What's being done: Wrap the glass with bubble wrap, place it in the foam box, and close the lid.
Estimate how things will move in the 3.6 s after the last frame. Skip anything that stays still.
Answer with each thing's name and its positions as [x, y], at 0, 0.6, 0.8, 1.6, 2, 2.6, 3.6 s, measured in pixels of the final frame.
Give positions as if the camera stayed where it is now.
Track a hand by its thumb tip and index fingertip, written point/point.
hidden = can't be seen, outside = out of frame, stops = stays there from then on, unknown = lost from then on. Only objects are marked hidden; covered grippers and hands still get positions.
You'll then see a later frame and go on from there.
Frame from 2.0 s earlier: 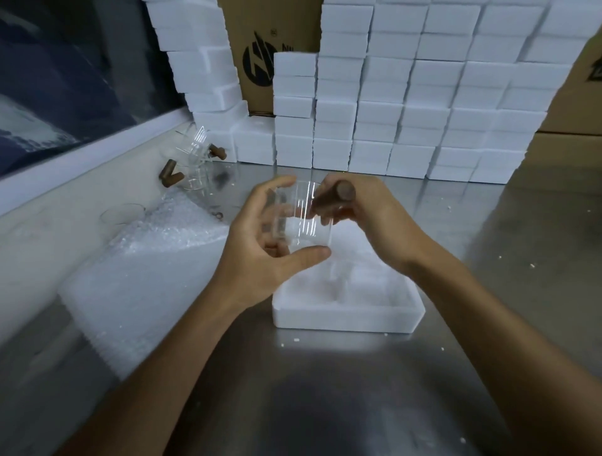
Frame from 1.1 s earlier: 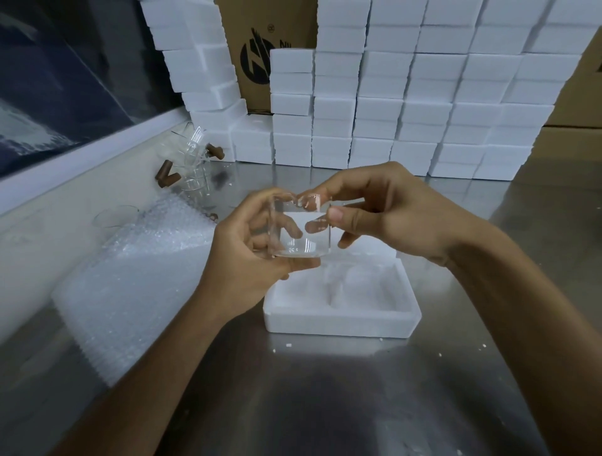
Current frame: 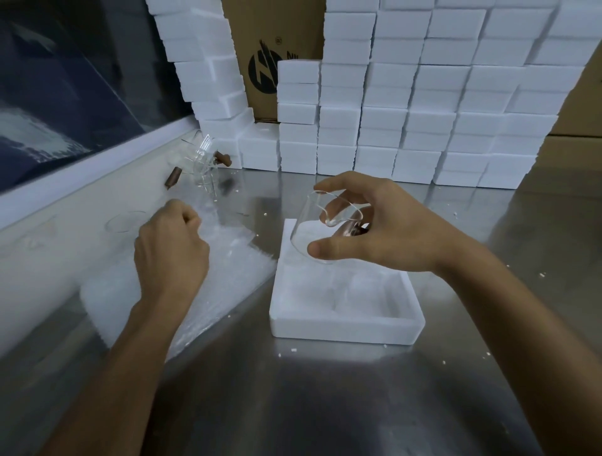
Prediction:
glass cup with wooden handle: [325, 226] [332, 186] [321, 192] [313, 207] [277, 207] [301, 219] [298, 223]
bubble wrap sheet: [198, 263] [233, 240] [240, 238] [234, 210] [253, 167] [295, 188] [303, 185]
left hand: [188, 220]/[193, 224] [244, 207]/[232, 235] [231, 214]/[228, 212] [222, 216]/[216, 173] [292, 225]/[271, 216] [290, 261]/[291, 160] [290, 261]/[286, 181]
right hand: [307, 245]/[309, 186] [318, 184]/[327, 163] [304, 189]/[314, 171] [278, 222]/[304, 164] [292, 171]/[275, 202] [292, 212]/[297, 176] [302, 215]/[321, 189]

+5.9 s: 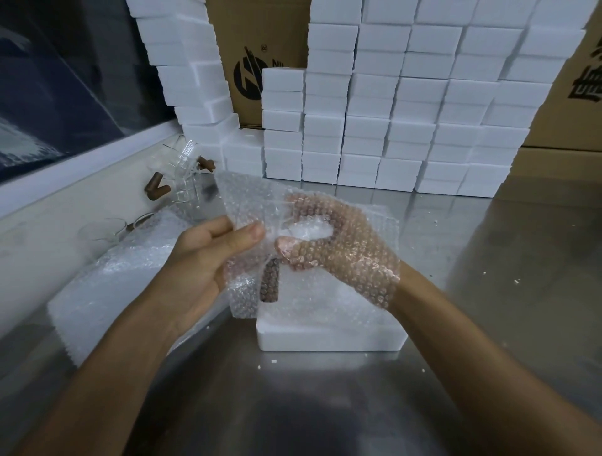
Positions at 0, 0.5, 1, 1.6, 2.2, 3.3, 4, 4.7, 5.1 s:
glass cup with wooden handle: [259, 249] [244, 249] [262, 244] [295, 239] [319, 260] [319, 281] [310, 287] [316, 289] [334, 295]
bubble wrap sheet: [306, 249] [289, 237] [289, 203] [319, 191] [371, 217] [333, 235] [321, 239] [314, 262] [319, 273]
left hand: [264, 233]/[269, 224] [249, 221]/[261, 210] [255, 207]/[268, 191] [296, 227]/[299, 211] [340, 272]/[333, 239] [307, 227]/[325, 233] [298, 223]/[316, 232] [297, 219]/[323, 221] [300, 234]/[309, 219]
right hand: [334, 255]/[350, 296] [300, 222]/[283, 216] [333, 264]/[378, 210] [367, 250]/[399, 218] [417, 222]/[407, 229] [354, 261]/[349, 271] [344, 262]/[348, 252] [360, 258]/[350, 285] [379, 232]/[399, 294]

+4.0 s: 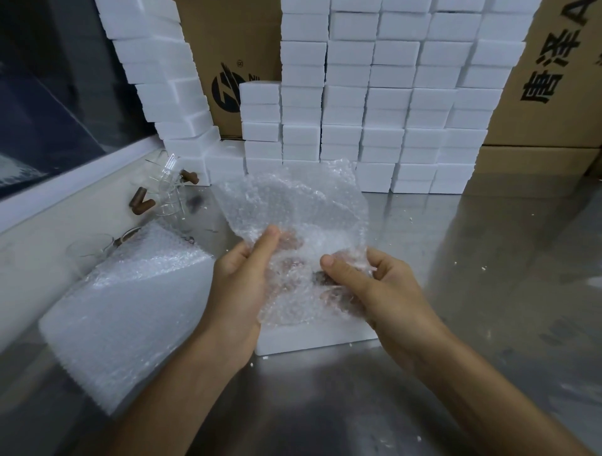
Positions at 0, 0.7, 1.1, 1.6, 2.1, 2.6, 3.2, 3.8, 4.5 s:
glass cup with wooden handle: [294, 285] [299, 285] [315, 290] [332, 292] [336, 293] [325, 267] [310, 281] [308, 290] [308, 299]
bubble wrap sheet: [301, 240] [295, 262] [301, 271] [329, 288] [336, 293] [327, 260] [310, 272] [306, 288] [313, 301]
left hand: [279, 227]/[297, 235] [278, 223]/[302, 224] [281, 236]/[289, 223] [307, 268]/[324, 260] [346, 278]/[336, 306] [350, 269]/[293, 215] [338, 285]/[308, 268] [339, 310]/[318, 253] [327, 272]/[277, 288]
right hand: [323, 259]/[327, 251] [335, 254]/[329, 280] [352, 231]/[372, 284] [363, 239]/[379, 283] [370, 237]/[378, 279] [376, 228]/[373, 262] [326, 260]/[319, 250] [298, 298]/[330, 322] [294, 345]/[305, 273]

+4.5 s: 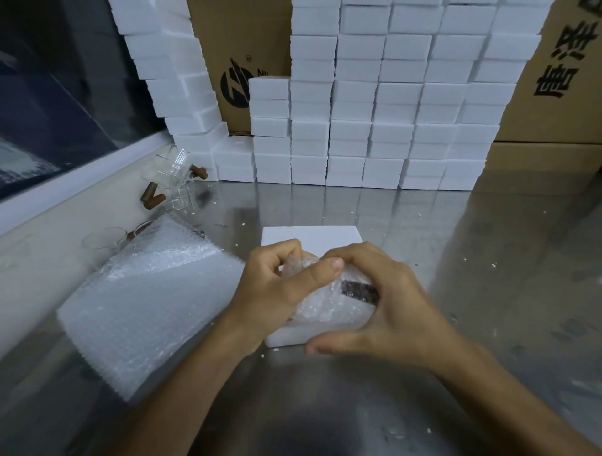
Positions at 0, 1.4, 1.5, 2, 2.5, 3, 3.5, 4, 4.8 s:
glass cup with wooden handle: [320, 291] [318, 264] [316, 262] [316, 267] [321, 269] [299, 278] [296, 279] [297, 281] [299, 284]
bubble wrap sheet: [325, 293] [323, 264] [322, 262] [321, 266] [325, 269] [306, 278] [304, 279] stops
left hand: [339, 265]/[288, 281] [311, 299]/[304, 249] [306, 295]/[303, 248] [304, 293]/[314, 244] [329, 302]/[314, 242] [299, 303]/[280, 285] [305, 297]/[281, 284] [291, 297]/[272, 287] [267, 230]/[261, 219]
right hand: [306, 337]/[318, 266] [329, 294]/[343, 239] [329, 291]/[342, 236] [358, 260]/[352, 246] [354, 268]/[349, 256] [343, 279]/[332, 261] [341, 285]/[329, 272] [348, 284]/[331, 271] [373, 259]/[372, 223]

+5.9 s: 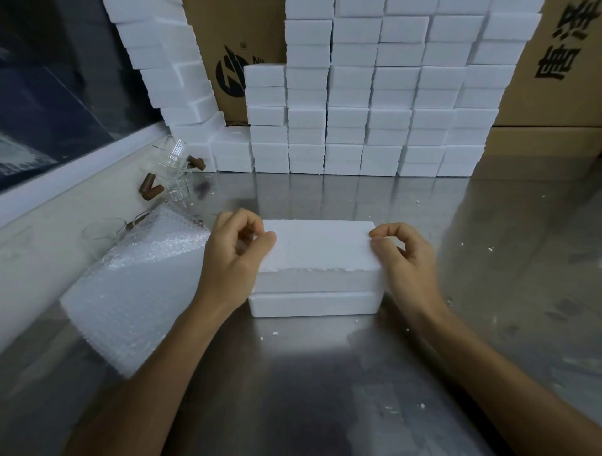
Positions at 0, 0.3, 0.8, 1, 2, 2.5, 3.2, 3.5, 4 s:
white foam box base: [316, 303] [316, 303] [312, 304] [311, 304] [311, 303] [312, 301] [281, 261] [287, 275] [272, 175]
white foam box lid: [317, 254] [312, 256] [315, 254] [314, 254] [316, 257] [317, 256] [289, 220] [282, 223] [266, 128]
left hand: [270, 236]/[264, 241] [258, 235]/[252, 239] [273, 292]/[268, 232] [270, 294]/[266, 233] [271, 301]/[268, 236] [271, 299]/[270, 231] [286, 214]/[271, 217] [268, 209]/[272, 217] [246, 222]/[268, 237]
right hand: [374, 238]/[371, 239] [345, 252]/[353, 237] [332, 290]/[351, 233] [329, 289]/[350, 233] [342, 296]/[350, 234] [354, 300]/[350, 238] [296, 285]/[327, 212] [296, 296]/[309, 219] [277, 178]/[274, 117]

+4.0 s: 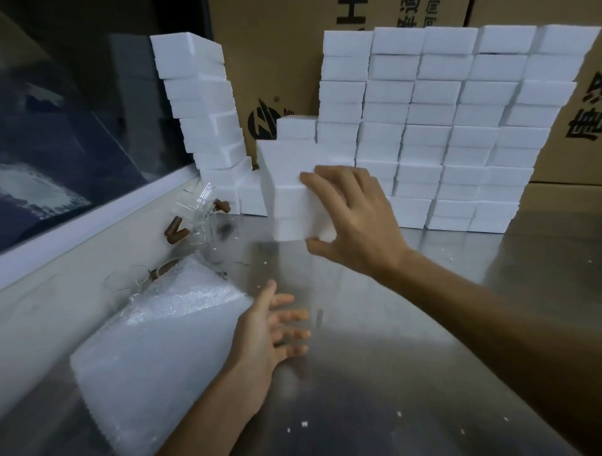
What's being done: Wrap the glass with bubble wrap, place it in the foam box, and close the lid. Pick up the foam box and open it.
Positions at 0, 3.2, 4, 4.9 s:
white foam box base: [301, 228] [299, 113] stops
white foam box lid: [296, 179] [300, 92] stops
white foam box base: [252, 206] hidden [343, 338] [356, 372]
white foam box lid: [250, 185] hidden [344, 290] [344, 286]

